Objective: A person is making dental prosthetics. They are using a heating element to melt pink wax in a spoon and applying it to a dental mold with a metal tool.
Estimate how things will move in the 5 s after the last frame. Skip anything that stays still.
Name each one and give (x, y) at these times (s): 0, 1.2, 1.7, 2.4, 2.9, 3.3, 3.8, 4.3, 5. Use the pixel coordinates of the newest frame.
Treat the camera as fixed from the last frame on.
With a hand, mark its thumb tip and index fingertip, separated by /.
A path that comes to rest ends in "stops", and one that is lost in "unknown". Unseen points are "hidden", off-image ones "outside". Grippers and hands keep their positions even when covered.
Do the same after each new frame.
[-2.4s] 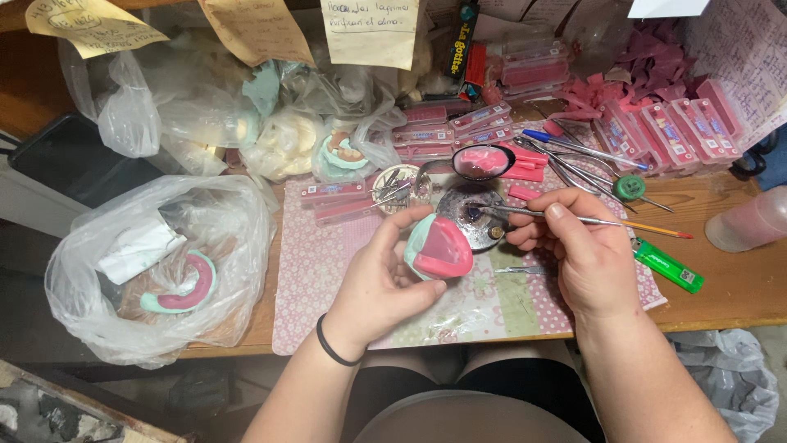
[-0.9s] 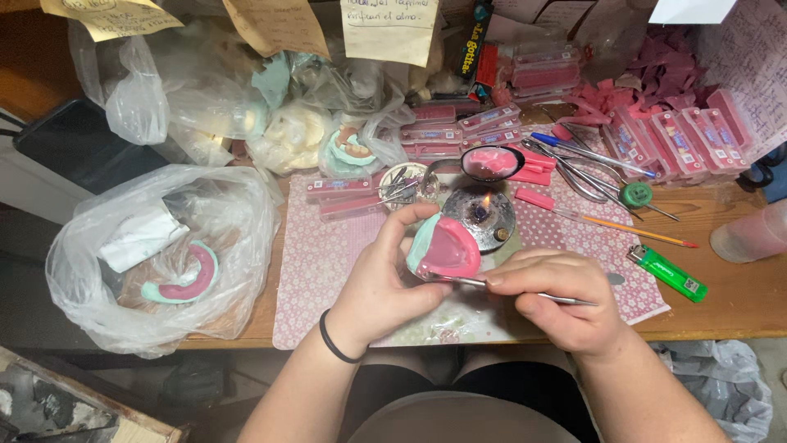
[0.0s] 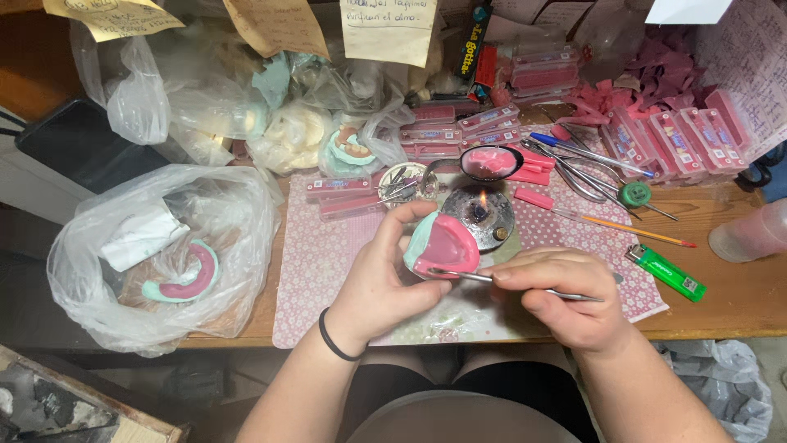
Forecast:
green dental mold with pink wax rim: (443, 247) (413, 244) (408, 241) (421, 243) (443, 244) (446, 247) (446, 248) (444, 244) (444, 237)
metal wax carving tool: (513, 283) (572, 221) (562, 222) (566, 197) (564, 196) (534, 253) (535, 257) (552, 218) (555, 221)
left hand: (449, 288)/(436, 212) (441, 290)/(407, 198) (444, 280)/(396, 201) (440, 288)/(396, 195) (452, 288)/(441, 204) (448, 288)/(441, 209) (446, 289)/(443, 209) (453, 288)/(439, 202) (449, 281)/(433, 203)
right hand: (527, 298)/(502, 281) (587, 217)/(564, 209) (569, 216)/(548, 209) (577, 192)/(565, 186) (577, 192)/(563, 184) (549, 263)/(531, 254) (547, 265)/(529, 256) (557, 211)/(538, 211) (551, 213)/(541, 212)

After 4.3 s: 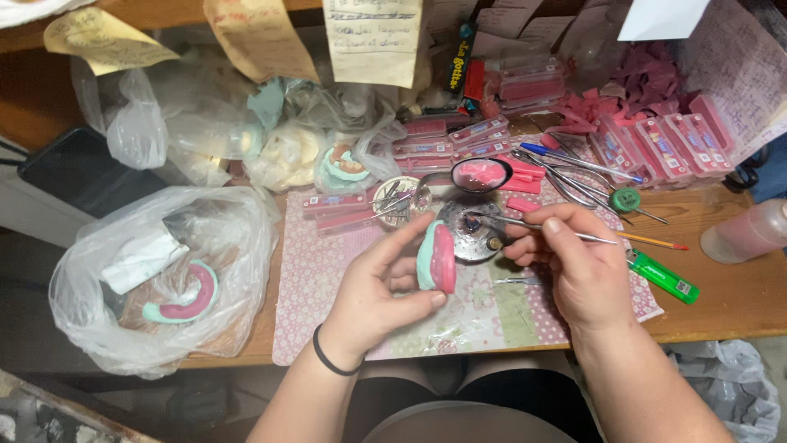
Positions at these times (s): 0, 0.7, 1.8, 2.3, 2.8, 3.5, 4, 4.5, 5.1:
metal wax carving tool: (542, 228) (545, 230) (545, 230) (533, 261) (532, 257) (535, 259) (535, 272) (534, 286) (534, 258)
right hand: (546, 220)/(529, 221) (541, 223)/(531, 222) (541, 224)/(531, 221) (541, 266)/(515, 255) (542, 264)/(517, 250) (544, 264)/(520, 251) (548, 279)/(518, 268) (551, 293)/(518, 287) (549, 269)/(518, 247)

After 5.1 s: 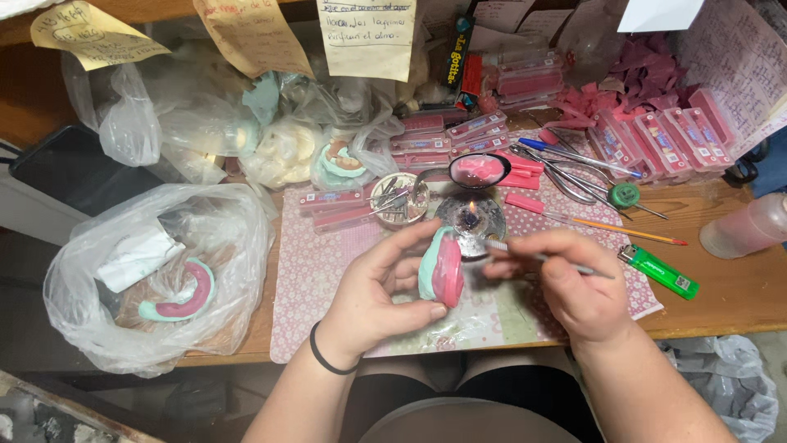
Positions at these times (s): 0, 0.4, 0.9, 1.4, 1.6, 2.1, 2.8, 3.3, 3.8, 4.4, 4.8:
green dental mold with pink wax rim: (440, 266) (438, 259) (439, 255) stops
metal wax carving tool: (532, 256) (544, 202) (547, 234) (527, 264) (527, 265) (546, 203) (526, 259) (523, 253) (530, 265) (540, 228) (542, 228)
left hand: (445, 313)/(436, 226) (445, 302)/(434, 220) (444, 294)/(433, 219) stops
right hand: (548, 267)/(516, 245) (551, 195)/(533, 194) (560, 236)/(538, 224) (535, 275)/(517, 262) (537, 278)/(518, 265) (553, 198)/(540, 192) (540, 269)/(523, 260) (534, 266)/(518, 250) (551, 273)/(528, 261) (535, 222)/(520, 218) (540, 222)/(525, 219)

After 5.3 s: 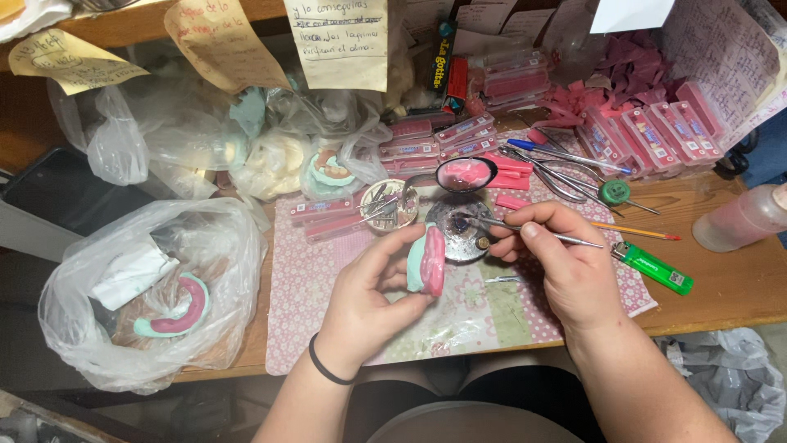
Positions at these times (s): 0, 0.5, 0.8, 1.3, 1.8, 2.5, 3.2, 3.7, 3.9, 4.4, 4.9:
metal wax carving tool: (529, 230) (536, 237) (521, 279) (517, 277) (520, 288) (516, 268) (515, 287) (531, 201) (530, 204) (511, 266) (511, 263)
right hand: (524, 224)/(511, 221) (530, 232)/(512, 225) (514, 291)/(487, 278) (514, 285)/(490, 276) (518, 299)/(492, 289) (526, 283)/(496, 266) (511, 302)/(484, 285) (534, 196)/(524, 190) (535, 200)/(522, 192) (517, 278)/(500, 268) (519, 275)/(498, 263)

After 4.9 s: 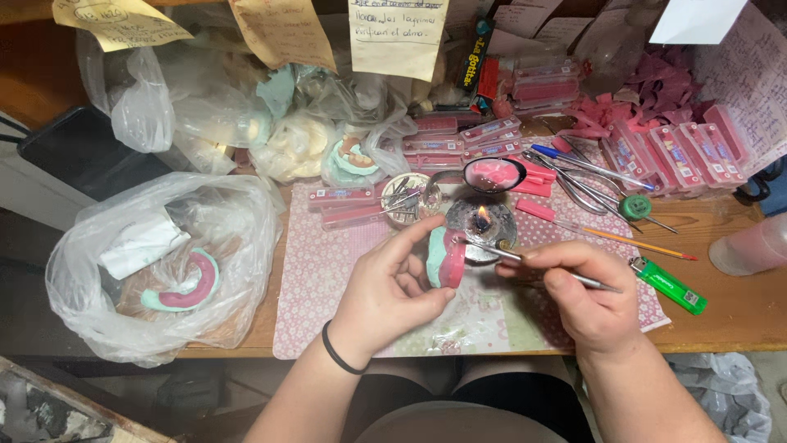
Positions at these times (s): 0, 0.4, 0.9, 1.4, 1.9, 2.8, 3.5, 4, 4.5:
metal wax carving tool: (540, 266) (541, 270) (552, 234) (555, 235) (554, 236) (541, 277) (539, 275) (545, 277) (546, 273)
left hand: (446, 298)/(436, 224) (446, 299)/(436, 226) (444, 297)/(431, 226) (447, 292)/(441, 217) (448, 290)/(440, 216) (452, 300)/(441, 223) (454, 303)/(444, 225) (455, 304)/(445, 227) (446, 305)/(449, 234)
right hand: (549, 278)/(526, 264) (556, 285)/(531, 273) (548, 232)/(532, 220) (550, 228)/(534, 225) (550, 229)/(535, 225) (545, 287)/(515, 274) (548, 289)/(516, 276) (554, 290)/(519, 274) (558, 289)/(530, 268)

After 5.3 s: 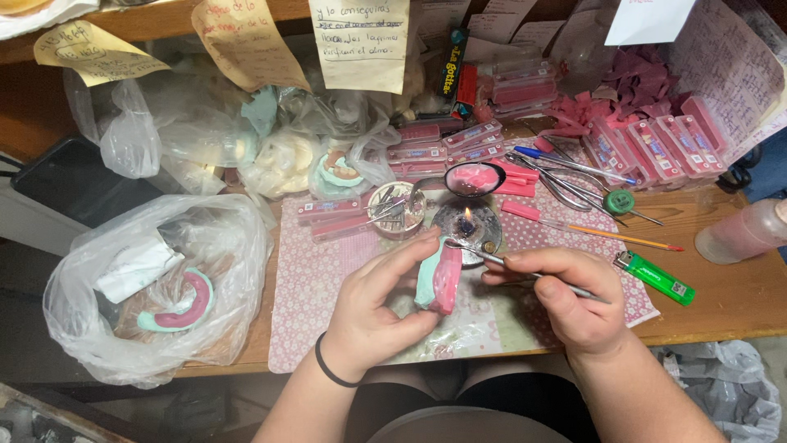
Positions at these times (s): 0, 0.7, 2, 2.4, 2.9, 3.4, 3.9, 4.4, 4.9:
green dental mold with pink wax rim: (439, 274) (430, 268) (436, 264) (437, 265) (427, 260) (425, 259) (426, 258) (431, 262) (433, 264)
metal wax carving tool: (526, 271) (544, 217) (535, 263) (524, 268) (534, 237) (536, 237) (538, 239) (525, 274) (525, 272)
left hand: (431, 311)/(434, 246) (443, 306)/(427, 234) (438, 300)/(422, 229) (437, 302)/(424, 230) (432, 296)/(416, 225) (434, 302)/(420, 222) (431, 297)/(415, 224) (433, 301)/(420, 232) (433, 303)/(421, 233)
right hand: (540, 284)/(513, 264) (545, 218)/(533, 208) (548, 270)/(521, 257) (530, 279)/(508, 267) (527, 235)/(513, 227) (528, 234)/(513, 228) (531, 234)/(517, 228) (523, 283)/(500, 272) (521, 283)/(497, 273)

